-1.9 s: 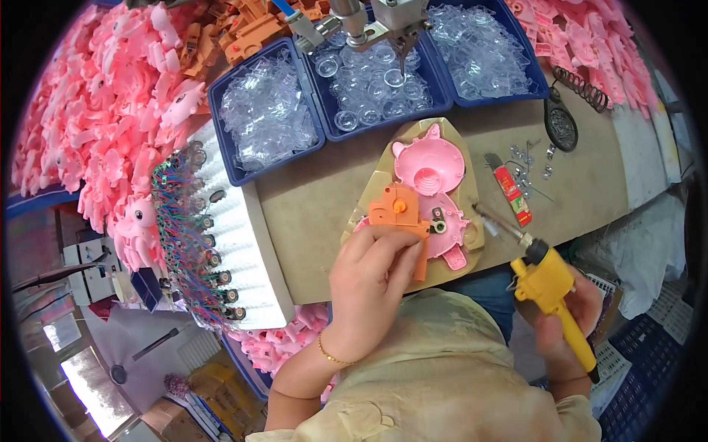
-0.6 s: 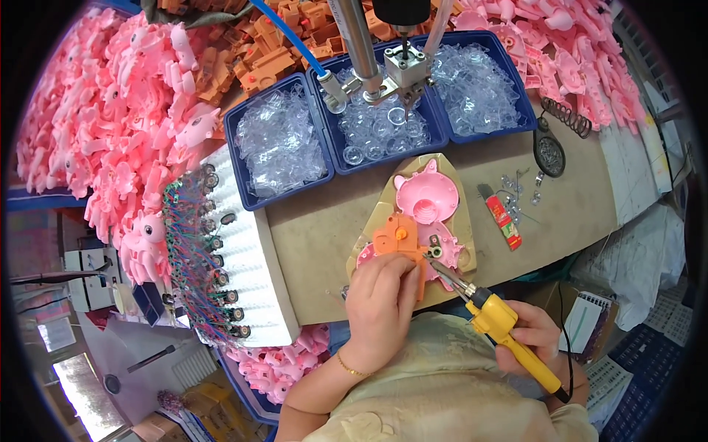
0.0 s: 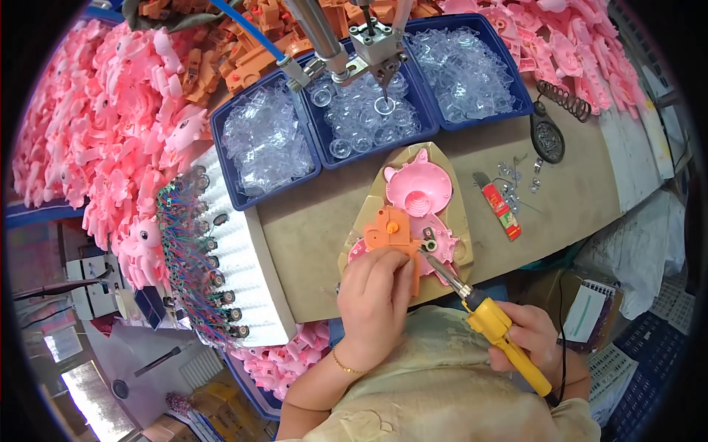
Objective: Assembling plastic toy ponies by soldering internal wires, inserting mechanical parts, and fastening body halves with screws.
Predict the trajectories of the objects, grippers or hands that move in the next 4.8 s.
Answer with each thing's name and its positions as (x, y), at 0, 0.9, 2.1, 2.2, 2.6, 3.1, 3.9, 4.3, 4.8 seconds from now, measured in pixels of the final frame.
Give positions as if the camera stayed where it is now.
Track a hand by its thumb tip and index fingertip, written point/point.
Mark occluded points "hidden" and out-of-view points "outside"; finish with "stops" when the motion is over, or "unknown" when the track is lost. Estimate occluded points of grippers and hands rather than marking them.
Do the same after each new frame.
yellow soldering iron: (490, 322) (638, 200) (604, 146) stops
orange plastic gearbox: (394, 241) (383, 237) (399, 197) (399, 196) (409, 223) hidden hidden (399, 252) hidden
left hand: (403, 265)/(401, 260) (392, 263)/(388, 259) (387, 229)/(383, 209) (385, 225)/(380, 206) (346, 223)/(351, 204) (332, 207)/(325, 191) (308, 210)/(315, 200) (343, 249)/(336, 237) (366, 271)/(354, 251)
right hand: (487, 353)/(500, 312) (624, 214)/(635, 187) (394, 179)/(391, 170) (394, 178)/(391, 168) (437, 207)/(435, 192) (401, 235)/(404, 217) (394, 226)/(405, 221) (430, 260)/(440, 243) (371, 274)/(347, 249)

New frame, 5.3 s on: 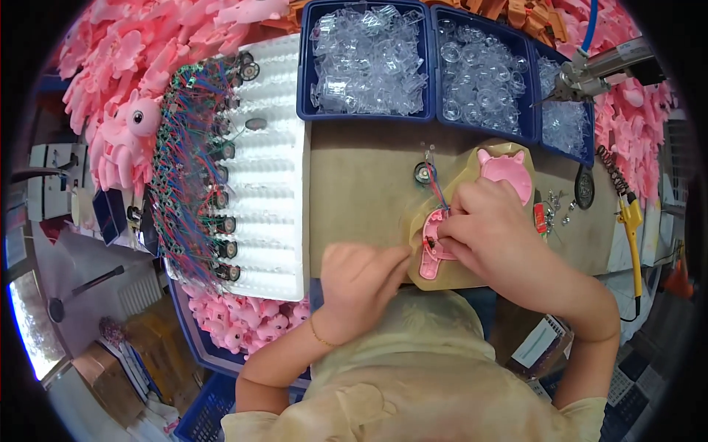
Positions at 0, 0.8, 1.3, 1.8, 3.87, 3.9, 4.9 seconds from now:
wire harness with small round speaker: (436, 196) (432, 195) hidden hidden (474, 182) (473, 182) (481, 198)
left hand: (402, 264)/(404, 247) (386, 282)/(413, 241) (383, 283)/(414, 243) (384, 281)/(409, 237) (459, 218)/(459, 187) (460, 218)/(462, 186) (471, 209)/(472, 198)
right hand: (449, 250)/(451, 241) (443, 246)/(452, 239) (431, 239)/(429, 215) (427, 241)/(424, 216) (509, 257)/(507, 246) (506, 255)/(505, 245) (475, 235)/(470, 225)

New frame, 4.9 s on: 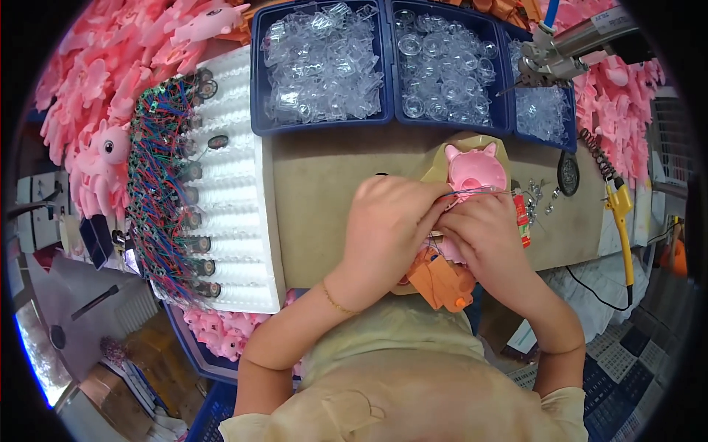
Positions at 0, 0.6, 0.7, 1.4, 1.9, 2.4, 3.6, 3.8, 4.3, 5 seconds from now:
orange plastic gearbox: (441, 281) (441, 281) (441, 281) (441, 247) (437, 244) (446, 237) stops
wire harness with small round speaker: (455, 194) (451, 197) (441, 194) (406, 199) (406, 199) (406, 199) (424, 205) (438, 207) (443, 226) (451, 227)
left hand: (444, 206)/(444, 195) (445, 206)/(446, 193) (438, 201)/(439, 188) (388, 255)/(392, 227) (388, 281)/(400, 251) (382, 279)/(401, 246) (416, 225)/(419, 197) (409, 226)/(419, 199) (411, 236)/(414, 223) (418, 240)/(427, 224)
right hand: (452, 232)/(446, 222) (451, 240)/(446, 223) (455, 259)/(457, 236) (458, 268)/(455, 225) (460, 268)/(449, 223) (479, 270)/(483, 223) (490, 166)/(482, 149) (465, 173)/(453, 155) (488, 206)/(479, 199) (470, 200)/(465, 178)

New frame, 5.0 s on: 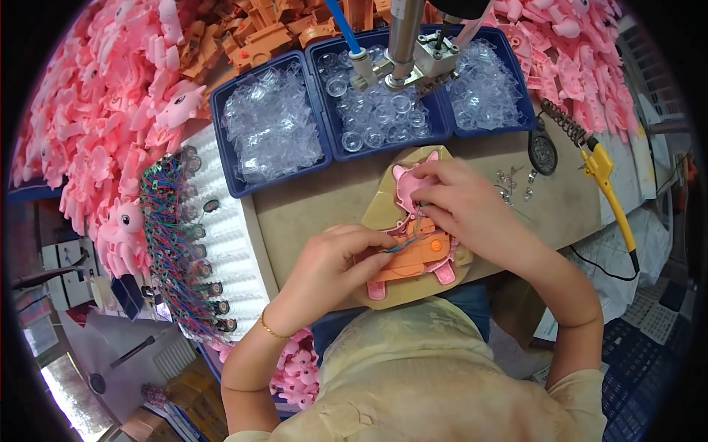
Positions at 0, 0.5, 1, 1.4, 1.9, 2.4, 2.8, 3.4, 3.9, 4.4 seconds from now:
wire harness with small round speaker: (405, 242) (402, 238) (402, 237) (403, 246) (395, 237) (412, 241) (410, 249) (414, 246) (441, 237) (406, 255)
left hand: (382, 259)/(390, 243) (381, 255)/(384, 243) (386, 247)/(389, 240) (385, 282)/(390, 259) (375, 245)/(376, 235) (387, 290)/(393, 261) (385, 287)/(391, 262) (399, 276)/(406, 252) (439, 257)/(443, 242) (392, 289)/(402, 268)
right hand: (430, 211)/(419, 191) (419, 201)/(421, 194) (413, 298)/(405, 288) (454, 268)/(445, 247) (416, 291)/(402, 274) (452, 229)/(442, 214) (460, 278)/(462, 269) (471, 248)/(473, 238) (477, 244)/(478, 237) (473, 269)/(479, 261)

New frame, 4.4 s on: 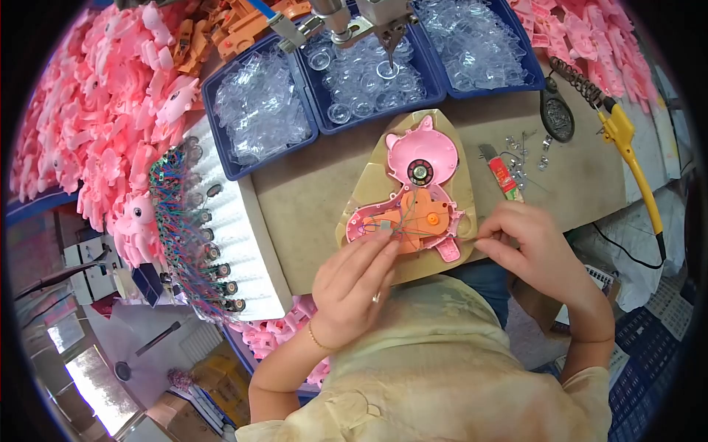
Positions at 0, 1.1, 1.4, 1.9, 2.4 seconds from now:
left hand: (393, 266)/(401, 243) (405, 264)/(419, 240) (405, 268)/(424, 245) (404, 271)/(427, 244) (417, 269)/(427, 243)
right hand: (481, 246)/(489, 236) (471, 256)/(482, 251) (475, 252)/(484, 242) (469, 225)/(464, 215) (471, 231)/(463, 219)

